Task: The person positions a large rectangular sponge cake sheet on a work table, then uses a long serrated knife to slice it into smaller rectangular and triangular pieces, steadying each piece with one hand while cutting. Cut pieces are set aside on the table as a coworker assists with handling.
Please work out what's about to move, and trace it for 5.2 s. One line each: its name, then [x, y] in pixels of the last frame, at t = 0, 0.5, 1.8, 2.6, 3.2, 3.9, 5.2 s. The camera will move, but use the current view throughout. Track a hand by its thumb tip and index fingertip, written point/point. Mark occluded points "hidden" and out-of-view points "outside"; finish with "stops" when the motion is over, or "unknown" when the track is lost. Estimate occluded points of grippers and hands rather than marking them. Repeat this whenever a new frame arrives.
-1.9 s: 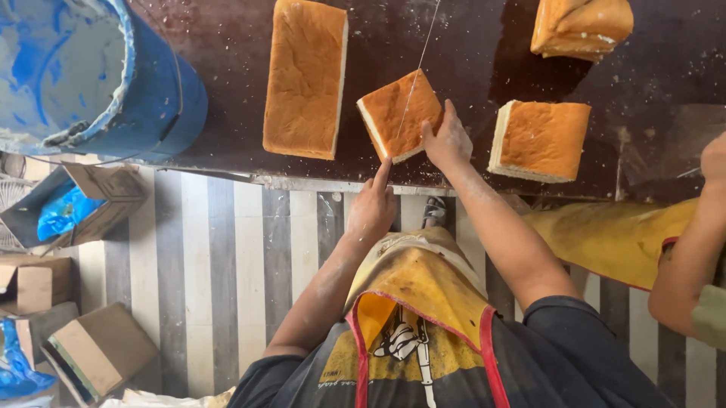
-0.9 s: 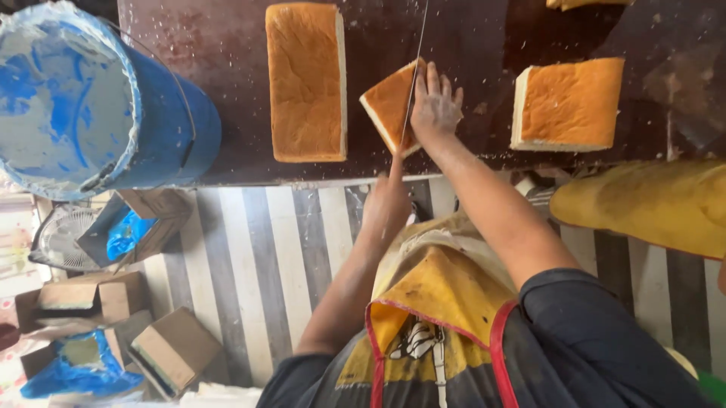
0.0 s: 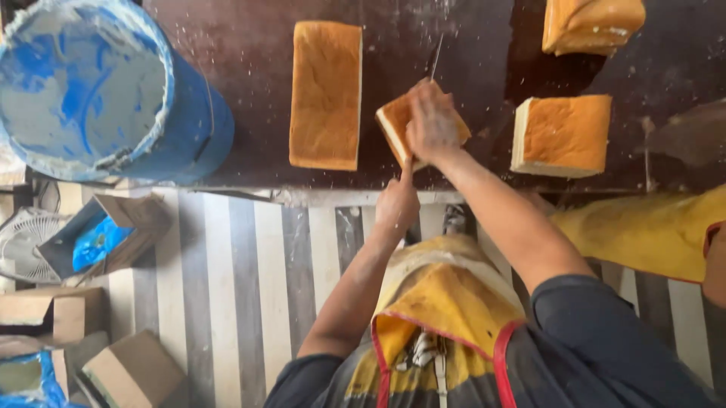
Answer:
long serrated knife: [433, 73] [441, 61] [395, 210] [395, 202] [432, 94] [417, 100] [334, 119]
square layered sponge cake: [420, 125] [425, 118] [436, 114] [448, 117] [450, 21] stops
square layered sponge cake: [561, 136] [561, 136] [561, 136] [561, 136] [536, 169] [488, 144] [439, 165]
left hand: [407, 192]/[404, 155] [403, 199]/[403, 165] [372, 322]/[363, 291] [388, 266]/[381, 238] [422, 156]/[421, 121] [397, 195]/[395, 168] [391, 192]/[385, 163]
right hand: [419, 111]/[429, 74] [390, 128]/[406, 88] [428, 98]/[452, 59] [457, 131]/[458, 133] [547, 142]/[567, 124] [517, 137]/[535, 107] [493, 162]/[508, 145]

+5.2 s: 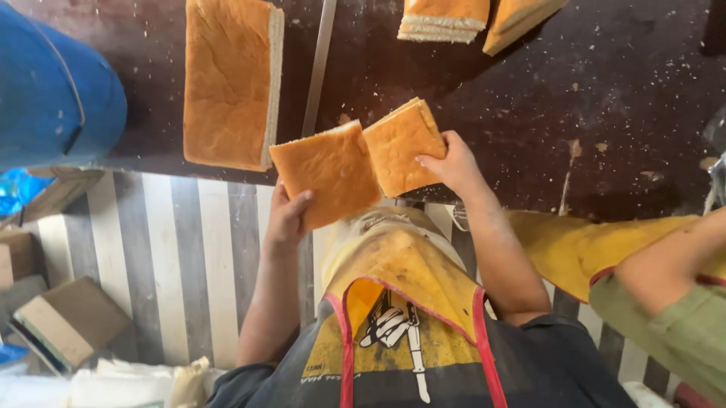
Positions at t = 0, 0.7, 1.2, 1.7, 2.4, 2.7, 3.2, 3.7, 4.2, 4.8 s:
long serrated knife: [320, 66] [320, 66] [320, 66] [320, 66] [320, 66] [320, 66] [320, 66] [378, 123] [455, 101] [431, 129]
square layered sponge cake: [369, 161] [425, 129] [373, 134] [332, 154] [338, 150] [345, 146] [398, 134] [414, 124] [421, 120] [413, 122]
left hand: [310, 194]/[306, 161] [347, 169]/[331, 152] [329, 168]/[302, 157] [318, 173]/[310, 163] [329, 167]/[303, 148] [331, 161]/[310, 141] [326, 166]/[308, 144] [341, 213]/[339, 186] [397, 204]/[404, 161] [378, 239]/[382, 194]
right hand: [419, 160]/[435, 142] [483, 128]/[494, 91] [413, 134]/[411, 98] [367, 151]/[366, 127] [367, 147]/[367, 123] [373, 143]/[372, 121] [431, 129]/[454, 104] [431, 118]/[451, 92] [444, 114]/[457, 86] [436, 113]/[444, 83]

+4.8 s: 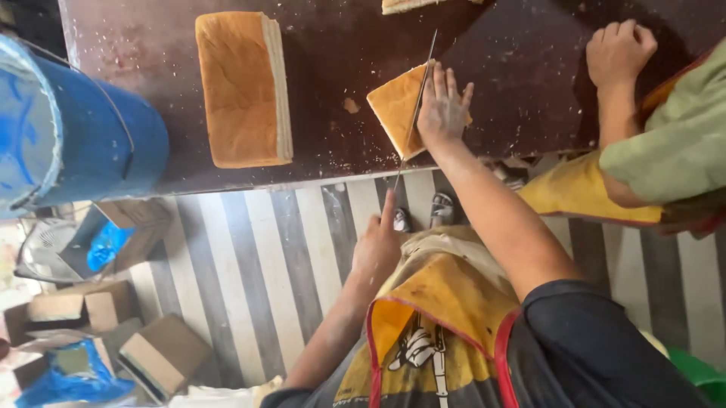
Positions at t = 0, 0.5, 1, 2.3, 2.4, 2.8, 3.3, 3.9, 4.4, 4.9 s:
long serrated knife: [414, 119] [407, 157] [402, 158] [412, 147] [411, 166] [361, 240] [415, 176] [412, 103] [191, 152] [216, 96]
square layered sponge cake: [411, 110] [413, 104] [418, 97] [430, 94] [429, 102] [438, 99] [485, 100] outside stops
rectangular sponge cake: [244, 90] [244, 90] [244, 90] [244, 90] [244, 90] [244, 90] [244, 90] [244, 90] [216, 97] [314, 96]
left hand: [391, 235]/[387, 190] [395, 236]/[391, 196] [393, 227]/[390, 186] [405, 195]/[407, 159] [397, 239]/[397, 204] [351, 306]/[349, 289] [389, 244]/[388, 213] [361, 208]/[354, 181] [270, 243]/[259, 243] [264, 211]/[254, 206]
right hand: [433, 95]/[435, 63] [430, 94]/[434, 62] [391, 109]/[405, 66] [399, 111]/[416, 66] [403, 101]/[421, 53] [453, 104]/[486, 86] [495, 122]/[510, 136] [546, 83]/[553, 86] [216, 12]/outside [366, 39]/[367, 13]

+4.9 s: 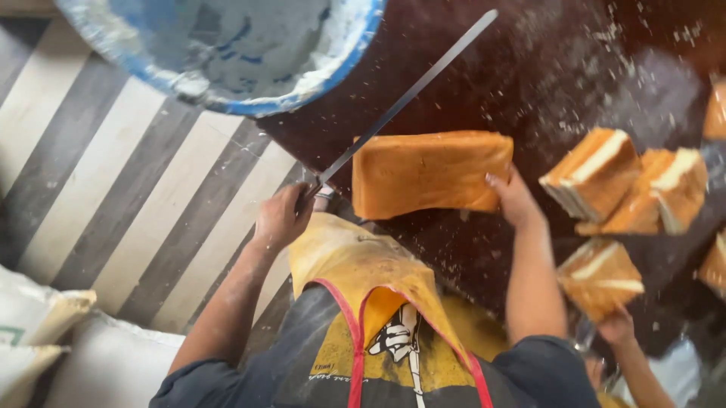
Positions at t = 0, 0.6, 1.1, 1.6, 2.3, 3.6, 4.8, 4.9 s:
long serrated knife: [391, 113] [421, 108] [391, 128] [436, 167] [408, 189] [448, 131] [420, 172] [418, 194]
rectangular sponge cake: [431, 173] [427, 207] [407, 189] [417, 170] [421, 161] [418, 153] [393, 145] [393, 145]
square sponge cake half: hidden hidden hidden hidden hidden hidden [454, 194] [464, 206]
left hand: [311, 201]/[305, 187] [381, 173]/[378, 146] [356, 197]/[355, 165] [377, 238]/[393, 204] [355, 262]/[370, 226] [371, 225]/[387, 192] [367, 239]/[383, 215] [362, 248]/[377, 224]
right hand: [487, 175]/[495, 156] [466, 238]/[472, 233] [424, 213]/[450, 197] [418, 178]/[440, 156] [422, 171]/[443, 144] [400, 169]/[429, 134] [455, 216]/[476, 208] [472, 226]/[492, 217]

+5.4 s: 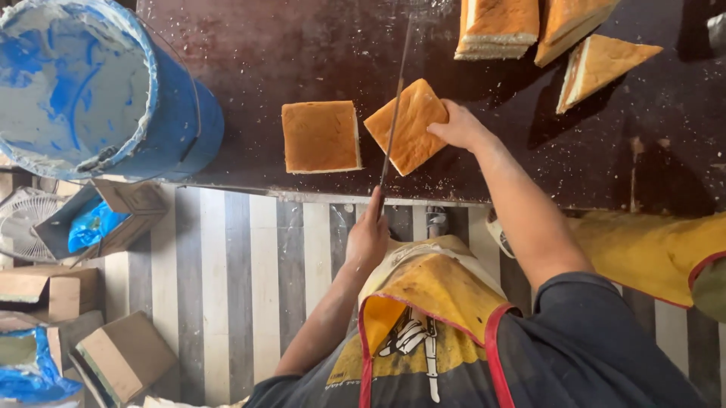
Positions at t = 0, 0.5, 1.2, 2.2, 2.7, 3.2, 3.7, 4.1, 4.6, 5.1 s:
long serrated knife: [395, 116] [423, 113] [431, 91] [437, 70] [438, 61] [435, 67] [409, 165] [393, 180] [372, 198] [444, 152]
square sponge cake half: [408, 126] [427, 113] [425, 111] [432, 115] [435, 111] [430, 115] [422, 119] [426, 117] [439, 123] [549, 70]
left hand: [383, 220]/[376, 188] [408, 224]/[402, 180] [419, 184]/[412, 144] [410, 199]/[408, 158] [412, 188]/[410, 154] [410, 207]/[407, 170] [405, 221]/[404, 187] [369, 338]/[363, 309] [372, 272]/[365, 246] [424, 222]/[428, 190]
right hand: [431, 128]/[436, 101] [437, 99]/[436, 70] [433, 91]/[440, 67] [410, 107]/[411, 73] [397, 117]/[408, 78] [397, 121]/[407, 81] [398, 120]/[410, 80] [434, 110]/[455, 82] [462, 134]/[489, 131] [526, 103]/[531, 117]

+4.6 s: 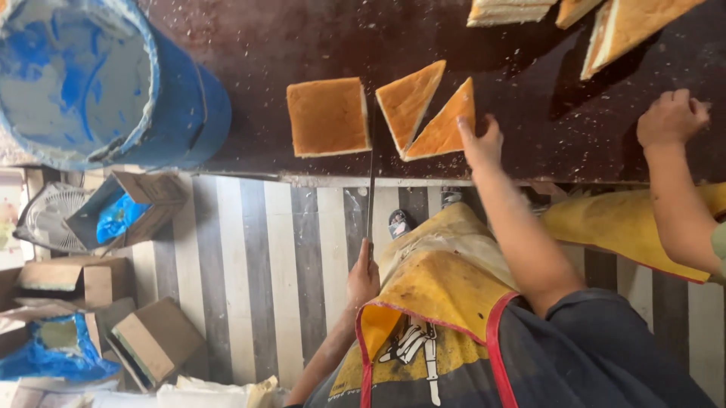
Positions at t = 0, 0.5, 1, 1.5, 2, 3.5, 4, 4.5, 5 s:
long serrated knife: [371, 187] [442, 138] [421, 117] [271, 125] [348, 97] [392, 106] [380, 178] stops
rectangular sponge cake: [328, 117] [328, 117] [328, 117] [333, 130] [369, 124] [389, 115] [386, 124] [389, 115] [390, 112]
square sponge cake half: [425, 111] [538, 50] [547, 32] stops
left hand: [373, 262]/[364, 235] [423, 210]/[426, 177] [394, 217]/[390, 188] [316, 228]/[291, 208] [353, 199]/[337, 165] [385, 208]/[377, 165] [377, 241]/[372, 202] [376, 251]/[371, 214] [380, 239]/[375, 204]
right hand: [459, 118]/[489, 114] [527, 83]/[534, 97] [538, 115]/[529, 115] [328, 124]/[320, 75] [376, 117]/[399, 74] [403, 100]/[408, 67] [356, 137]/[363, 89] [360, 133]/[368, 86] [358, 129]/[367, 83]

